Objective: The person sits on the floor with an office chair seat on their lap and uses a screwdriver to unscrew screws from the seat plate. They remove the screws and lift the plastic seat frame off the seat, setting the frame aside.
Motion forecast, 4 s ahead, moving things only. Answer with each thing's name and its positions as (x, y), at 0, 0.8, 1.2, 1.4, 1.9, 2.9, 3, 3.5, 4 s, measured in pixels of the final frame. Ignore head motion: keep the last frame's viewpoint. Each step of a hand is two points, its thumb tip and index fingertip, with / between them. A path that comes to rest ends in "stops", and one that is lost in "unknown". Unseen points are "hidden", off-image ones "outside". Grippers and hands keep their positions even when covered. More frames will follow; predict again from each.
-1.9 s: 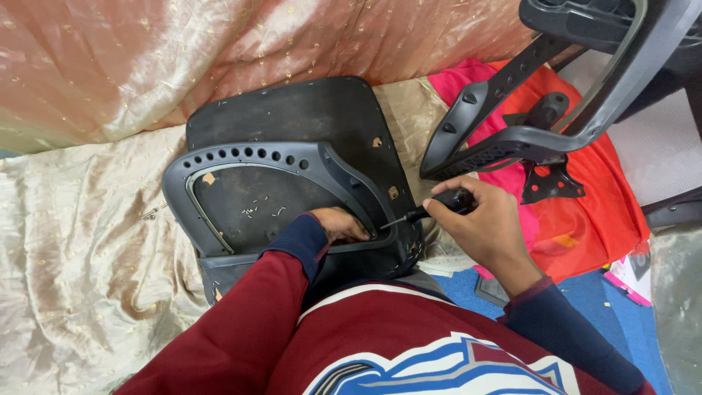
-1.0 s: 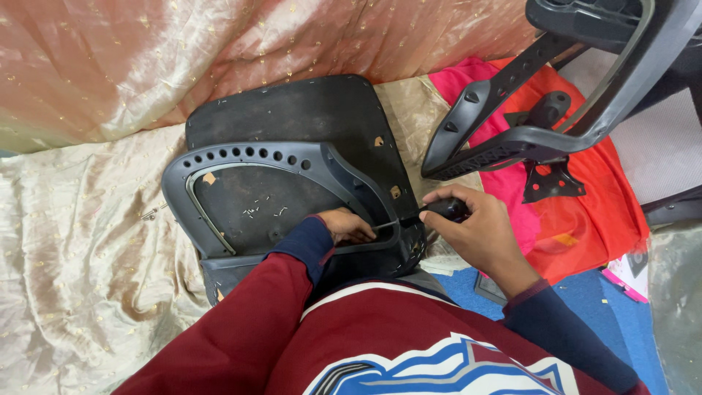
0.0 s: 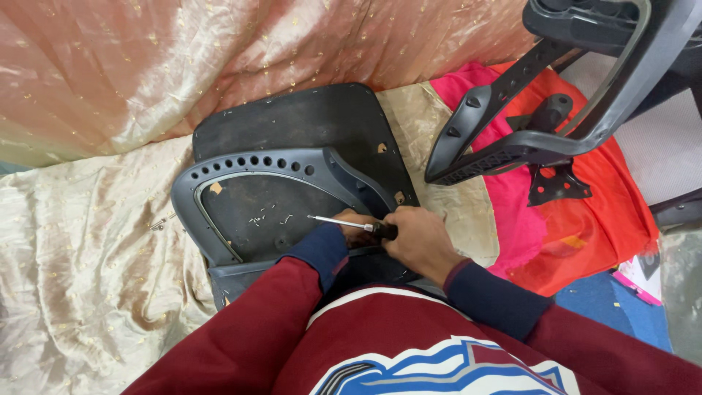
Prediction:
black-handled screwdriver: (371, 227) (351, 217) (352, 221) (352, 223) (351, 223) (354, 227) stops
left hand: (380, 226)/(371, 236) (362, 228)/(371, 231) (360, 231)/(370, 236) (364, 235)/(374, 237) (362, 233)/(374, 238) (364, 237)/(375, 245) (364, 235)/(374, 244) (364, 248)/(375, 248) (365, 254)/(377, 248)
right hand: (386, 239)/(386, 230) (368, 230)/(374, 222) (369, 229)/(373, 226) (368, 227)/(371, 226) (366, 237)/(373, 228) (372, 235)/(374, 231) (373, 238)/(374, 232) (373, 246)/(377, 235) (371, 256)/(383, 254)

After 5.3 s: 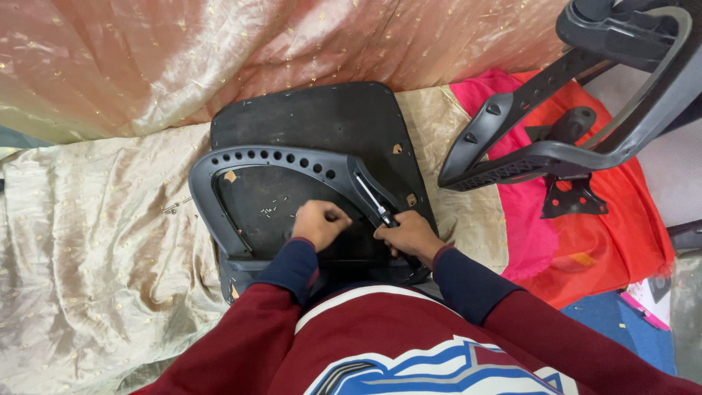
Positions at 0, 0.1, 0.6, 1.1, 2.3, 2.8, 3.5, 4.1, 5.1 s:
black-handled screwdriver: (382, 211) (383, 208) (398, 198) (407, 196) (441, 178) (525, 15) outside outside outside
black perforated plastic armrest frame: (317, 169) (317, 169) (317, 169) (315, 170) (345, 110) (462, 89) (493, 81) (617, 74) (653, 98)
small metal screw: (341, 218) (326, 210) (282, 198) hidden hidden hidden hidden hidden hidden
left hand: (348, 222)/(344, 217) (331, 210)/(328, 209) (286, 197)/(278, 196) (239, 214)/(200, 218) (227, 90)/(222, 115) (337, 8)/(325, 12) outside outside outside
right hand: (375, 233)/(382, 238) (378, 229)/(385, 236) (391, 216)/(397, 220) (392, 223)/(410, 222) (419, 193)/(438, 197) (478, 77)/(483, 37) (521, 102)/(492, 44) (682, 46)/outside outside

